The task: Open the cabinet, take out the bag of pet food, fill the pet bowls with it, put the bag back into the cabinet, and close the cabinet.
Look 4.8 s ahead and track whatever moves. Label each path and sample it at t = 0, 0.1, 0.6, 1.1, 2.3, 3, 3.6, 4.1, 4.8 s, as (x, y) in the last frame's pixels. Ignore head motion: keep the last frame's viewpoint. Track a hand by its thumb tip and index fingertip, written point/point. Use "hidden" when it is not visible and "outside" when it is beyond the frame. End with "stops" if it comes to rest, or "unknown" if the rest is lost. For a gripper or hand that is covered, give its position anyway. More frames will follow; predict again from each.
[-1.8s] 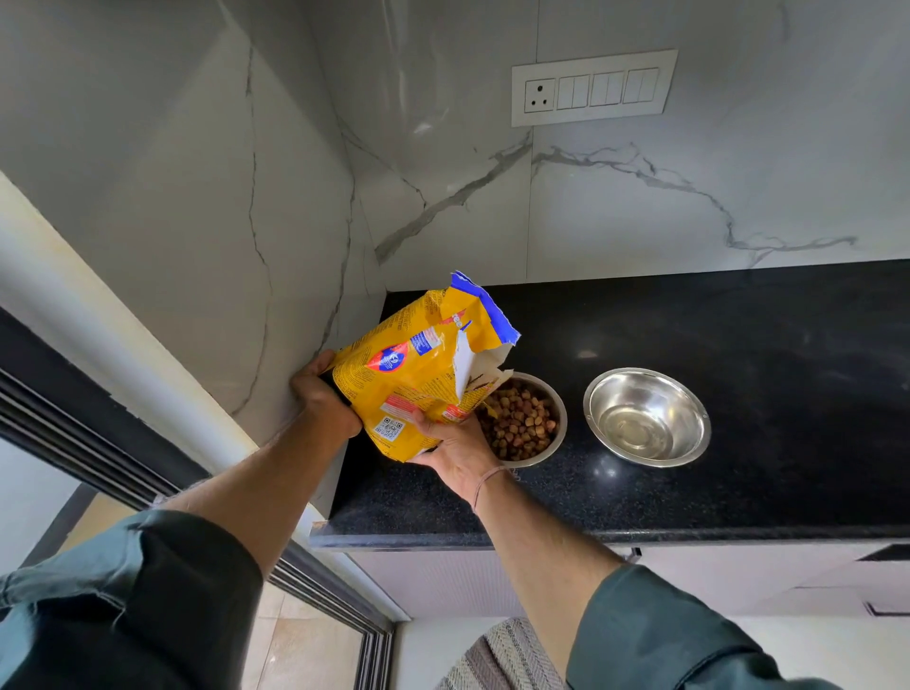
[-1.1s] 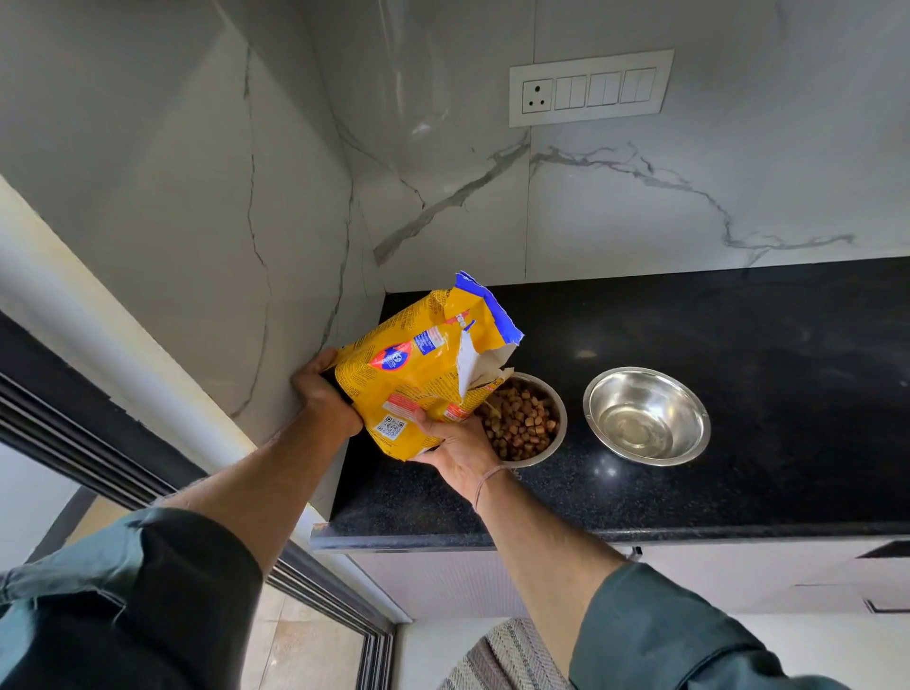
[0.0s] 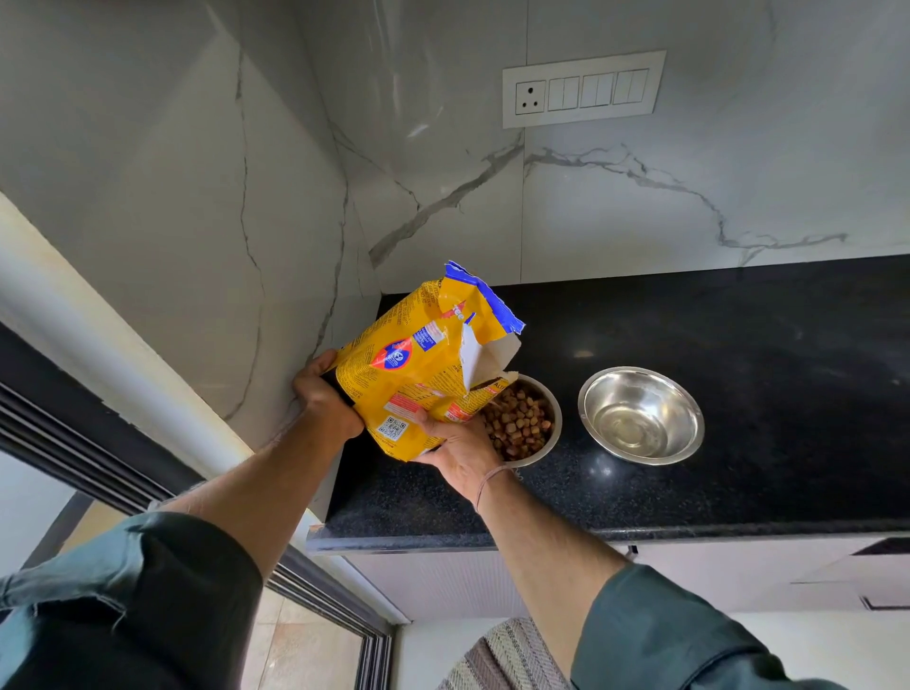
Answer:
yellow Pedigree dog food bag: (424, 363) (425, 364) (427, 361) (427, 361) (426, 364) (427, 365) (429, 365) (434, 367) (431, 298)
left hand: (334, 354)/(357, 346) (333, 355)/(358, 348) (332, 355)/(357, 348) (330, 355)/(355, 349) (333, 359)/(354, 352) (329, 361)/(354, 354) (329, 364)/(355, 357) (332, 363)/(360, 360) (348, 354)/(376, 343)
right hand: (407, 416)/(417, 382) (405, 414)/(417, 381) (410, 414)/(421, 380) (408, 414)/(418, 382) (404, 416)/(416, 385) (408, 417)/(419, 386) (410, 421)/(420, 392) (415, 422)/(423, 394) (451, 346)/(472, 309)

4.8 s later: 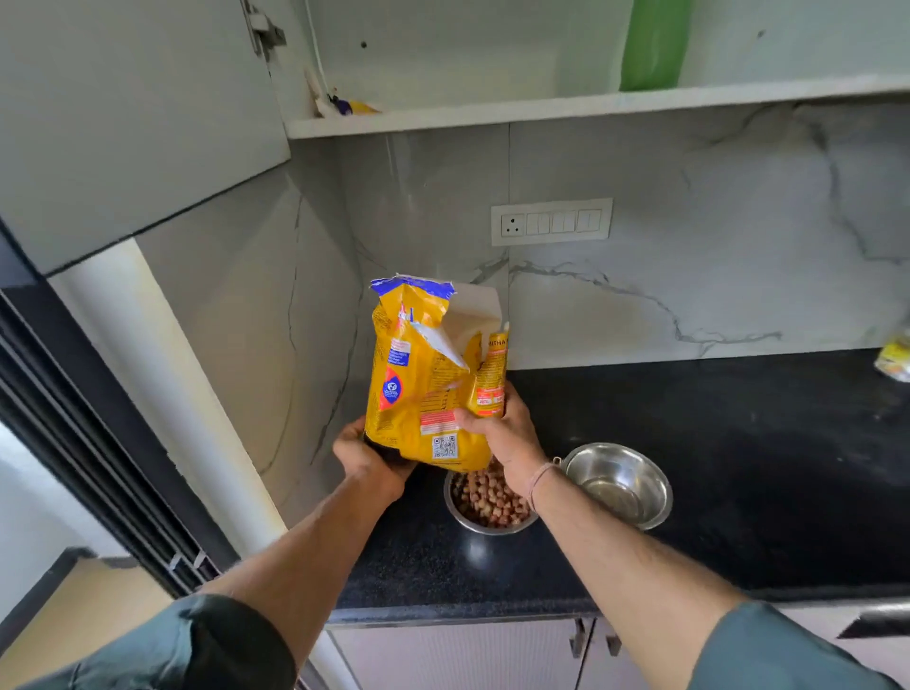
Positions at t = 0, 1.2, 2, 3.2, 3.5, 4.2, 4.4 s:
yellow Pedigree dog food bag: (435, 376) outside outside (525, 13) stops
left hand: (364, 420)/(388, 412) outside/(465, 11) outside/(513, 21) (539, 70)/(469, 52) (521, 94)/(476, 56) (505, 94)/(467, 59) (504, 98)/(463, 66)
right hand: (451, 414)/(468, 385) outside outside (564, 90)/(573, 44) (550, 89)/(559, 67) (537, 58)/(568, 52) (563, 16)/(597, 27)

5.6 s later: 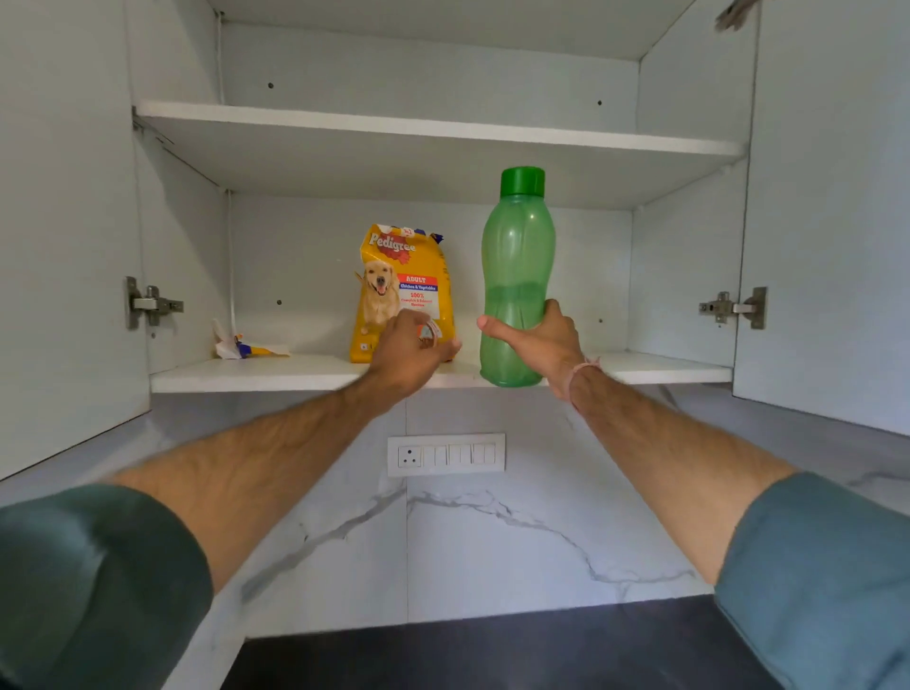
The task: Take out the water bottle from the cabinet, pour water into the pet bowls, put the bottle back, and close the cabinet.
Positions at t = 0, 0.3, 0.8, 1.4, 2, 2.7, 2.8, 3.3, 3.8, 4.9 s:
green plastic water bottle: (516, 285) (544, 375) (549, 590) (491, 664) (492, 677) (492, 678) (493, 678) (490, 678) (490, 678) (487, 670)
green bottle cap: (522, 182) (528, 260) (536, 483) (493, 592) (499, 600) (495, 598) (494, 598) (494, 598) (497, 597) (442, 689)
left hand: (462, 338)/(425, 317) (563, 324)/(498, 305) (582, 515)/(534, 487) (505, 623)/(494, 569) (504, 617)/(502, 592) (508, 607)/(480, 601) (511, 603)/(475, 596) (485, 624)/(503, 600) (507, 609)/(486, 590) outside/(437, 688)
right hand: (476, 317)/(521, 310) (509, 430)/(544, 398) (520, 628)/(541, 550) (472, 656)/(486, 612) (467, 671)/(481, 626) (459, 670)/(482, 625) (460, 671)/(483, 620) (461, 671)/(482, 623) (461, 672)/(486, 622) (465, 681)/(490, 620)

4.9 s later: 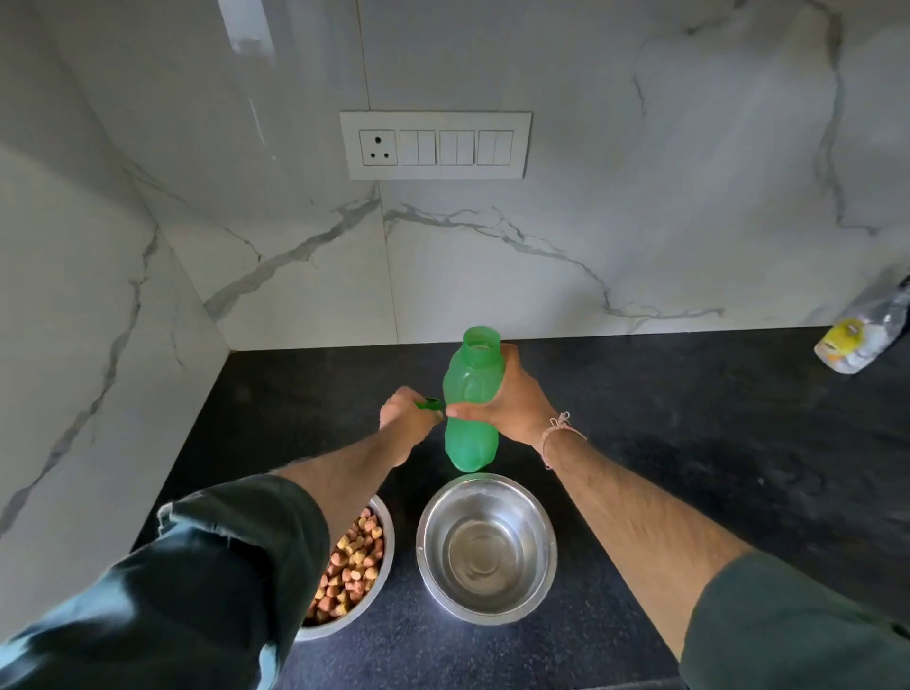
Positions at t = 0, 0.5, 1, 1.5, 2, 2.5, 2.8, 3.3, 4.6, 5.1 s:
green plastic water bottle: (473, 404) (474, 401) (560, 405) (662, 532) (647, 596) (650, 671) (642, 675) (625, 678) (642, 682) outside
green bottle cap: (428, 405) (430, 424) (424, 429) stops
left hand: (440, 414)/(423, 403) (438, 449)/(421, 409) (545, 415)/(520, 378) (683, 472)/(612, 470) (628, 539)/(592, 541) (599, 599)/(573, 587) (583, 600)/(565, 594) (561, 597)/(547, 595) (573, 611)/(560, 603) (584, 617)/(573, 616)
right hand: (447, 414)/(482, 355) (450, 412)/(485, 355) (522, 410)/(564, 358) (614, 522)/(634, 461) (617, 638)/(634, 539) (606, 689)/(640, 543) outside/(626, 553) outside/(609, 560) outside/(618, 561) outside/(625, 565)

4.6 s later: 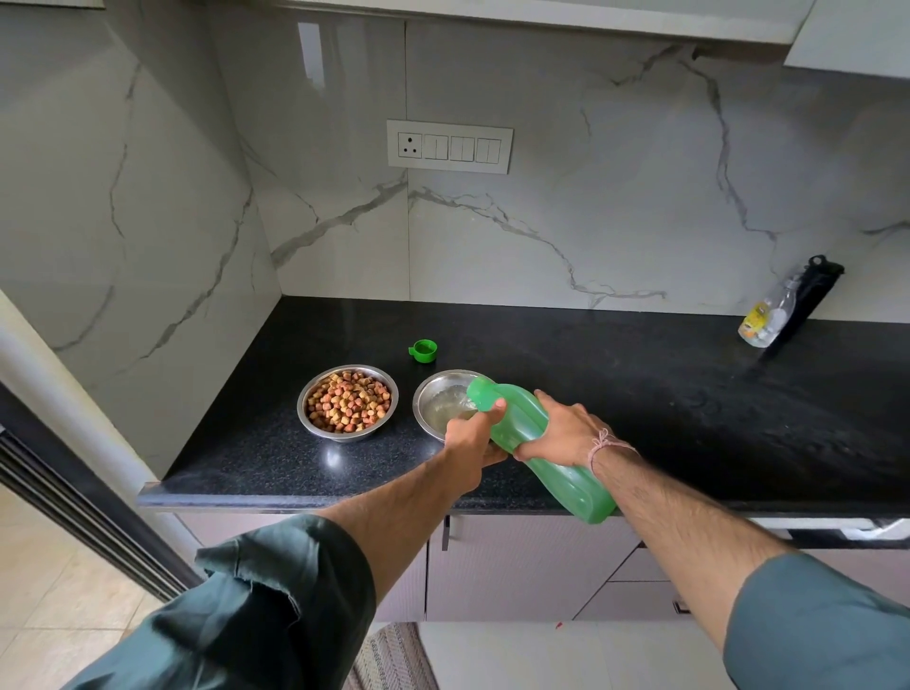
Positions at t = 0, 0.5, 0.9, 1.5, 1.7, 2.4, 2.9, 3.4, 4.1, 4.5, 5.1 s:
right hand: (515, 457)/(538, 389) (520, 456)/(541, 388) (522, 457)/(541, 389) (526, 458)/(543, 392) (524, 458)/(541, 392) (524, 458)/(542, 391) (522, 458)/(540, 389) (526, 460)/(540, 391) (525, 462)/(535, 408) (525, 462)/(535, 419) (524, 462)/(534, 424)

